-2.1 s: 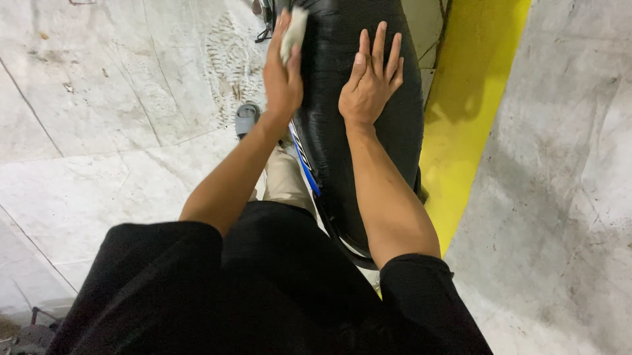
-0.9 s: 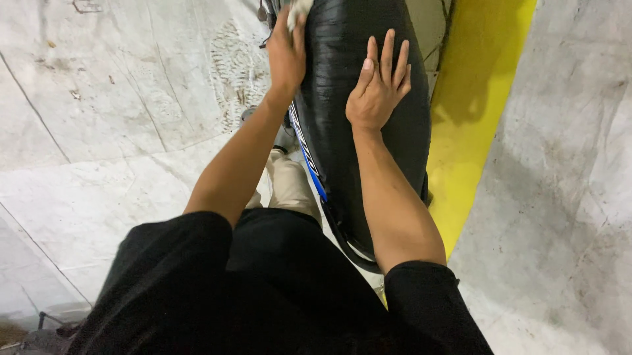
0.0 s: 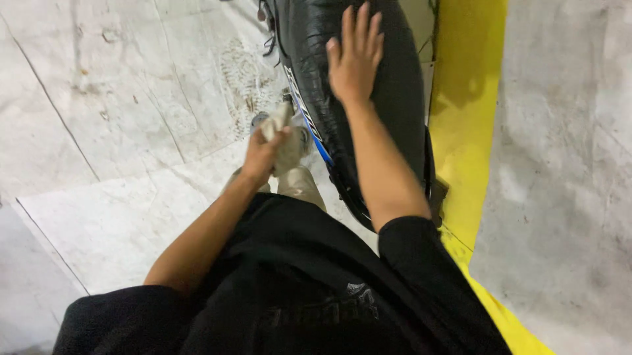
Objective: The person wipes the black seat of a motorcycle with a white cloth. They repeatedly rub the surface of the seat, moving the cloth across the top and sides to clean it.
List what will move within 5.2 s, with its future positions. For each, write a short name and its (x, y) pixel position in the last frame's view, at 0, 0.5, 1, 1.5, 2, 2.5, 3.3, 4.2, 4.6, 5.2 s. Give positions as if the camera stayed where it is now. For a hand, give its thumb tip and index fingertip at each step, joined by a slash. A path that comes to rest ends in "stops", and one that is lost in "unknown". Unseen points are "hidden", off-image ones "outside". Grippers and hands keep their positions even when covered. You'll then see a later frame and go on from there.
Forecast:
white cloth: (283, 138) (328, 144) (417, 107) (271, 100) (379, 17) (346, 65) (308, 78) (350, 72) (317, 68) (415, 117)
left hand: (285, 129)/(279, 119) (317, 139)/(319, 135) (303, 110)/(323, 112) (177, 21)/(201, 17) (169, 9)/(195, 8) (211, 1)/(236, 7) (230, 25)/(251, 30) (237, 42)/(255, 43) (244, 51)/(259, 51) (315, 51)/outside
right hand: (331, 39)/(348, 8) (317, 176)/(346, 138) (412, 112)/(423, 105) (262, 108)/(259, 74) (370, 33)/(390, 16) (353, 73)/(351, 64) (320, 85)/(308, 86) (370, 75)/(352, 76) (294, 97)/(311, 59) (398, 124)/(400, 115)

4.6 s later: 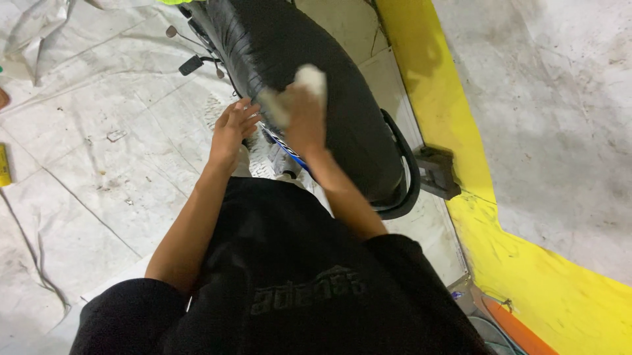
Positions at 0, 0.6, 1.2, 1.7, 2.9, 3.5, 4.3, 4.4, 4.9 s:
white cloth: (299, 91) (400, 92) (349, 121) (328, 52) (347, 72) (410, 156) (353, 87) (353, 85) (349, 28)
left hand: (237, 102)/(249, 98) (293, 79)/(260, 46) (274, 46)/(242, 28) (272, 49)/(248, 25) (277, 61)/(254, 40) (273, 64)/(250, 44) (278, 59)/(255, 38) (278, 57)/(255, 35) (280, 52)/(256, 30)
right hand: (291, 121)/(291, 86) (386, 105)/(387, 98) (360, 124)/(356, 118) (333, 74)/(338, 49) (358, 86)/(348, 62) (406, 159)/(399, 165) (351, 100)/(362, 82) (344, 104)/(349, 84) (347, 47)/(345, 38)

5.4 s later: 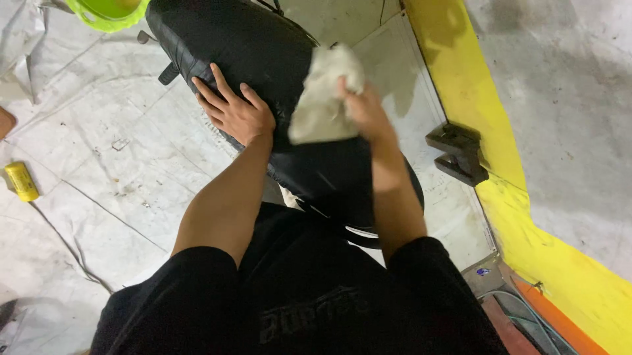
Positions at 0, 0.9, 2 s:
white cloth: (327, 97) (353, 135) (338, 168)
right hand: (342, 81)/(330, 84) (378, 125)/(364, 123) (322, 186)/(329, 161)

